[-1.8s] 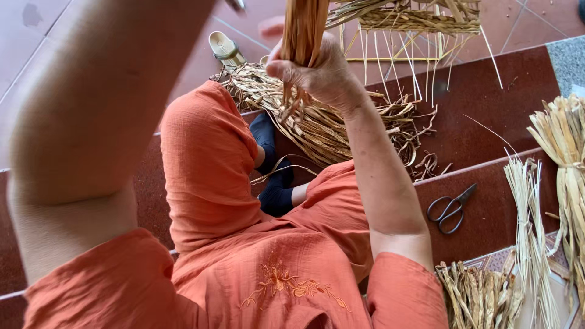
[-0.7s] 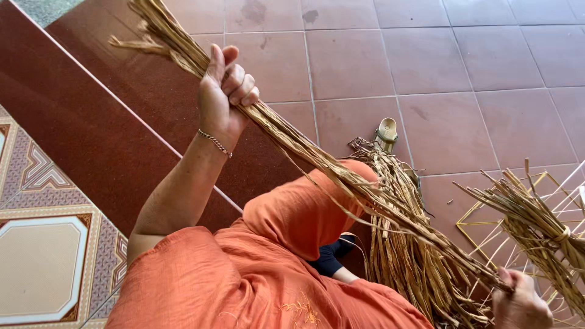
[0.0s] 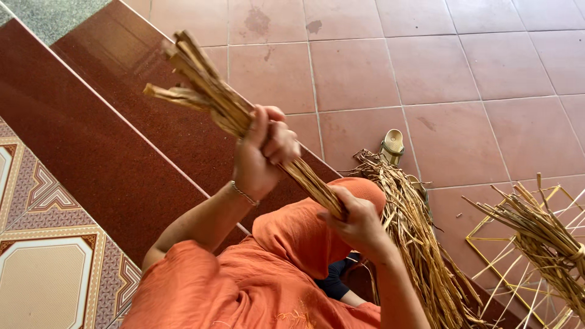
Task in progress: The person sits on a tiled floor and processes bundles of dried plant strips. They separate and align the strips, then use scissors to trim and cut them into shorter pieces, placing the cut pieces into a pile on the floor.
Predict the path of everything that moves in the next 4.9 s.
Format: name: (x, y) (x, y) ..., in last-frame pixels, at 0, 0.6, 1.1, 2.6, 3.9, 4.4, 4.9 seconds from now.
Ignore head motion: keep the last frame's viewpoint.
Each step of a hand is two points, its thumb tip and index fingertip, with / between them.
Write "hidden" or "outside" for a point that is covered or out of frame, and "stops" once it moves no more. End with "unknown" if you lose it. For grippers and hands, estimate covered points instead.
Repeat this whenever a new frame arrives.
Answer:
long bundle of dried plant strips: (291, 164) (332, 221) (336, 209) (392, 232) (357, 238) stops
black metal scissors: outside outside outside outside outside (393, 319) (398, 320)
left hand: (253, 106)/(280, 119) (290, 212)/(289, 228) (378, 268)/(413, 235) (399, 239)/(385, 244) (376, 260)/(380, 253) (370, 258)/(382, 255) (365, 257)/(380, 255)
right hand: (315, 215)/(322, 181) (385, 256)/(389, 247) (395, 255)/(399, 244) outside outside (365, 318)/(390, 302) (365, 313)/(399, 299)

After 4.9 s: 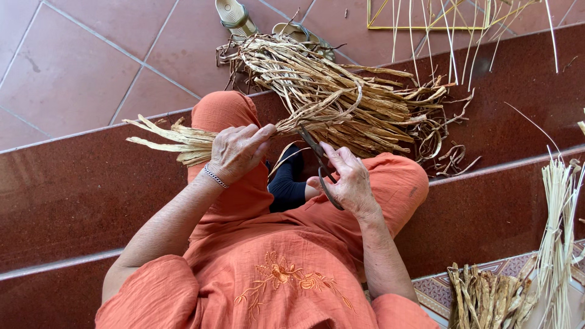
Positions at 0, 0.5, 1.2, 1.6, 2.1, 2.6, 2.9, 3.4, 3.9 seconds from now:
long bundle of dried plant strips: (238, 141) (238, 141) (235, 142) (233, 141) (231, 142) (231, 141) (230, 140) (215, 145) (140, 145)
black metal scissors: (323, 164) (322, 164) (313, 162) (313, 166) (309, 162) (306, 156) (296, 156) (313, 138) (272, 171)
left hand: (267, 143)/(272, 129) (265, 143)/(275, 129) (260, 143)/(273, 128) (257, 142)/(277, 122) (256, 144)/(281, 127) (256, 141)/(275, 125) (260, 138)/(267, 118) (241, 137)/(238, 118) (155, 137)/(158, 134)
right hand: (305, 183)/(322, 141) (304, 182)/(321, 140) (302, 170)/(308, 141) (307, 175)/(306, 147) (299, 173)/(303, 141) (297, 163)/(297, 145) (288, 163)/(287, 144) (320, 145)/(297, 133) (277, 167)/(259, 165)

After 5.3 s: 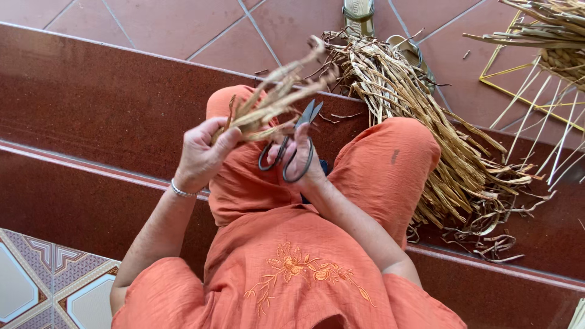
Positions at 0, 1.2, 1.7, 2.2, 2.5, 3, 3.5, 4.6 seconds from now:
long bundle of dried plant strips: (229, 131) (286, 145) (282, 144) (277, 127) (286, 115) (287, 121) (277, 140) (231, 126)
black metal scissors: (292, 142) (352, 128) (337, 126) (360, 98) (364, 92) (357, 101) (347, 131) (368, 131)
few loose dried strips: hidden hidden hidden (40, 223) (60, 280) (106, 260) stops
left hand: (235, 131)/(241, 123) (255, 155)/(261, 146) (214, 130)/(226, 134) outside/(12, 230) (62, 321)/(64, 306) (71, 286)/(41, 315) (302, 164)/(294, 99) (271, 101)/(279, 94)
right hand: (310, 125)/(279, 125) (327, 120)/(332, 89) (322, 123)/(320, 90) (353, 85)/(349, 64) (359, 74)/(355, 62) (343, 86)/(345, 61) (310, 126)/(326, 94) (368, 114)/(361, 103)

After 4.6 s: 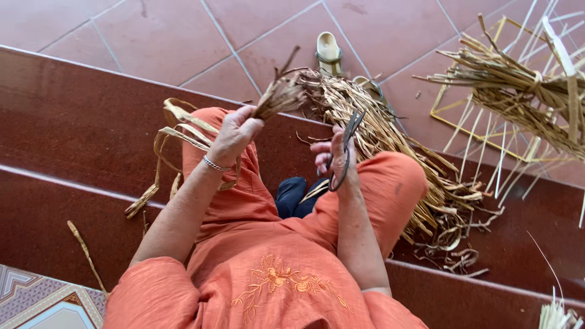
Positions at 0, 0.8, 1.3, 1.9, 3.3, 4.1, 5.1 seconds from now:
long bundle of dried plant strips: (224, 142) (218, 147) (215, 150) (211, 149) (196, 157) (193, 155) (200, 162)
black metal scissors: (344, 151) (302, 150) (301, 155) (304, 149) (296, 153) (324, 145) (288, 163)
left hand: (261, 121)/(268, 116) (254, 125)/(261, 131) (253, 134)/(256, 130) (242, 133)/(243, 125) (227, 145)/(229, 145) (224, 143)/(225, 135) (244, 153)/(249, 136)
right hand: (343, 135)/(337, 129) (295, 145)/(290, 132) (291, 147)/(293, 127) (302, 148)/(290, 140) (291, 148)/(281, 129) (335, 139)/(306, 128) (281, 159)/(277, 148)

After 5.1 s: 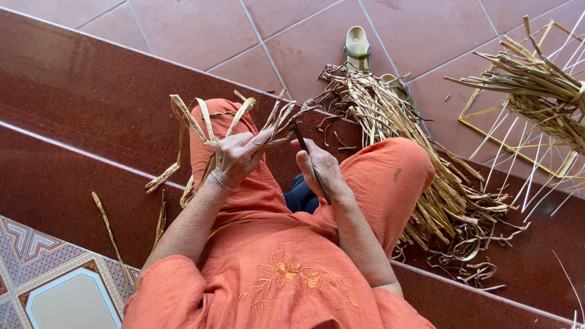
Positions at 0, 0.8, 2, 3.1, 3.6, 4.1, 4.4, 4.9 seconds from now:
long bundle of dried plant strips: (221, 148) (221, 150) (30, 205) (146, 273) (135, 281) (130, 242) stops
black metal scissors: (308, 157) (303, 157) (321, 127) (322, 127) (302, 138) (313, 155) stops
left hand: (265, 143)/(271, 127) (263, 150)/(267, 138) outside (116, 217)/(74, 233) (170, 218)/(149, 203) (168, 165)/(158, 152) (271, 121)/(272, 116) (297, 116)/(300, 112)
right hand: (303, 152)/(298, 141) (308, 145)/(292, 159) (357, 101)/(327, 114) (320, 130)/(336, 126) (314, 150)/(314, 130) (315, 154)/(317, 145) (406, 115)/(410, 105) (395, 134)/(411, 121)

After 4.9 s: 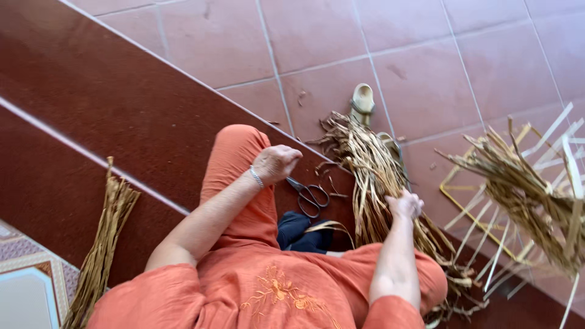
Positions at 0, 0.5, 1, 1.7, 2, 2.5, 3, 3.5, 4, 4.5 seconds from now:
small bundle of curly dried strips: (391, 187) (411, 164) (319, 165) (210, 154) (241, 170) (245, 178) (229, 173) (229, 169) (228, 178) (238, 170)
left hand: (298, 159)/(301, 155) (299, 153)/(302, 150) (316, 153)/(332, 168) (160, 134)/(183, 137) (247, 188)/(242, 163) (274, 175)/(279, 169) (258, 172)/(260, 164) (257, 161)/(259, 156) (267, 168)/(277, 156) (224, 156)/(245, 157)
right hand: (382, 193)/(398, 185) (424, 176)/(425, 177) (315, 193)/(314, 176) (294, 181)/(297, 176) (286, 188)/(287, 177) (322, 174)/(328, 150) (302, 159)/(298, 148) (302, 158)/(302, 152) (288, 166)/(284, 150) (311, 174)/(308, 169)

